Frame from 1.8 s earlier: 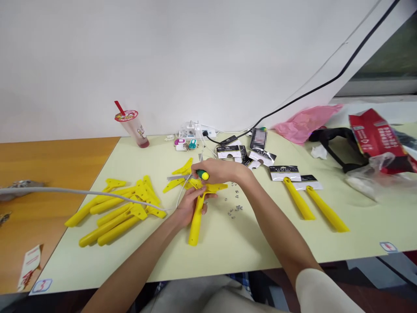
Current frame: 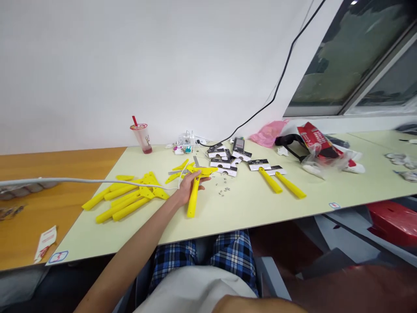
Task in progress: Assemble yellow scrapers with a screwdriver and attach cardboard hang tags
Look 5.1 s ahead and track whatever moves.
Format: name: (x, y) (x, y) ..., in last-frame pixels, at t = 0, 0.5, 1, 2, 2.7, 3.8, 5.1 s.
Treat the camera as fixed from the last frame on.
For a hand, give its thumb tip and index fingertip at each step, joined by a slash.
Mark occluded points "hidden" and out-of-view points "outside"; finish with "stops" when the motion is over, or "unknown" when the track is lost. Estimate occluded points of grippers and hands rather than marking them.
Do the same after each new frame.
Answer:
yellow scraper: (195, 190) (197, 191) (197, 177) (197, 187) (201, 187) (195, 181) (193, 181)
green and yellow screwdriver: hidden hidden (195, 198) (216, 168) (215, 170) (223, 164) (200, 155)
left hand: (203, 171)/(205, 168) (205, 171)/(207, 171) (200, 168)/(202, 167) (202, 172)/(203, 168) (205, 174)/(203, 171) (195, 166)/(196, 166) (199, 168)/(201, 170)

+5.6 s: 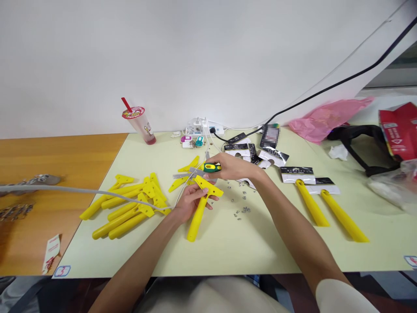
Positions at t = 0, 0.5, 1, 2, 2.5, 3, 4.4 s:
yellow scraper: (200, 205) (200, 206) (203, 204) (201, 193) (198, 192) (198, 192) (201, 203)
green and yellow screwdriver: (213, 167) (213, 171) (219, 173) (217, 149) (218, 179) (209, 183) (211, 160)
left hand: (210, 189)/(214, 186) (210, 189)/(211, 189) (211, 187)/(211, 187) (204, 174)/(205, 174) (201, 173)/(201, 175) (199, 175)/(196, 179) (211, 185)/(213, 183)
right hand: (206, 175)/(213, 176) (207, 181)/(218, 175) (213, 188)/(222, 180) (206, 157)/(214, 155) (216, 187)/(213, 184) (209, 189)/(205, 186) (207, 164)/(208, 158)

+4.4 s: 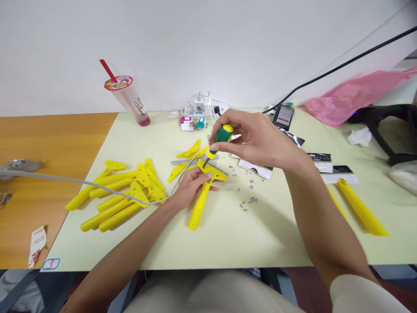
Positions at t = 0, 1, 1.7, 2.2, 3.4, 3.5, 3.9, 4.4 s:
green and yellow screwdriver: (218, 142) (229, 145) (229, 144) (222, 140) (219, 149) (220, 144) (231, 148) (228, 150)
left hand: (216, 173)/(217, 171) (209, 166)/(213, 173) (203, 160)/(213, 170) (204, 160)/(212, 167) (212, 168)/(213, 171) stops
right hand: (213, 147)/(214, 139) (223, 144)/(233, 149) (223, 144)/(231, 145) (211, 149)/(222, 146) (208, 160)/(216, 154) (210, 154)/(220, 149) (229, 157)/(219, 144) (227, 156)/(221, 145)

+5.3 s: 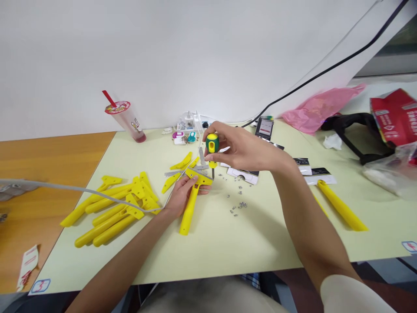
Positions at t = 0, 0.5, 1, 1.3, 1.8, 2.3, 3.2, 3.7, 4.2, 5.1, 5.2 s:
green and yellow screwdriver: (212, 150) (203, 153) (202, 154) (209, 145) (212, 151) (206, 165) (206, 166) (205, 165) (204, 167) (204, 172) (204, 172)
left hand: (199, 175)/(200, 178) (203, 179)/(203, 177) (206, 182)/(203, 178) (204, 181)/(202, 179) (205, 182)/(202, 179) (204, 183)/(202, 180) (203, 182)/(203, 180) (202, 183)/(202, 179) (201, 181)/(202, 178) (198, 176)/(200, 179) (198, 176)/(199, 179)
right hand: (207, 158)/(206, 144) (198, 160)/(196, 147) (198, 160)/(196, 147) (203, 152)/(205, 136) (203, 155)/(204, 149) (199, 174)/(209, 171) (202, 176)/(206, 171) (202, 175)/(207, 169) (200, 182)/(206, 172) (201, 180)/(209, 179) (202, 180)/(209, 180)

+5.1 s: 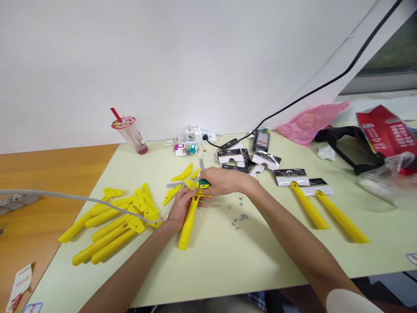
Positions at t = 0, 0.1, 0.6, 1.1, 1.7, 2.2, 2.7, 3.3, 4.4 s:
green and yellow screwdriver: (206, 183) (206, 184) (205, 183) (205, 176) (207, 176) (207, 177) (208, 177) (208, 175) (206, 178)
right hand: (203, 192)/(211, 191) (204, 192)/(211, 191) (203, 191)/(210, 190) (203, 184)/(203, 180) (203, 184)/(207, 182) stops

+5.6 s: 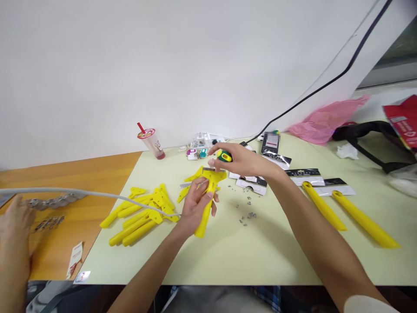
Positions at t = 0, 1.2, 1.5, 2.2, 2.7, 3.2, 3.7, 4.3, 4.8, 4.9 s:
yellow scraper: (208, 198) (195, 201) (194, 201) (199, 206) (200, 210) (200, 212) (200, 213) stops
green and yellow screwdriver: (225, 156) (243, 189) (246, 188) (228, 175) (230, 182) (228, 181) (228, 182) (214, 187) (219, 186) (220, 184)
left hand: (213, 191)/(209, 181) (200, 193)/(199, 188) (199, 192)/(199, 186) (205, 197)/(205, 192) (206, 200)/(207, 193) (208, 202)/(208, 196) (209, 204)/(210, 197) (208, 203)/(207, 194) (210, 207)/(208, 195) (210, 208)/(208, 195)
right hand: (209, 162)/(209, 158) (236, 190)/(242, 181) (240, 188)/(247, 178) (227, 169)/(237, 167) (226, 178)/(239, 174) (226, 176)/(238, 174) (225, 178)/(236, 174) (214, 191)/(215, 178) (213, 190)/(223, 171) (216, 189)/(224, 169)

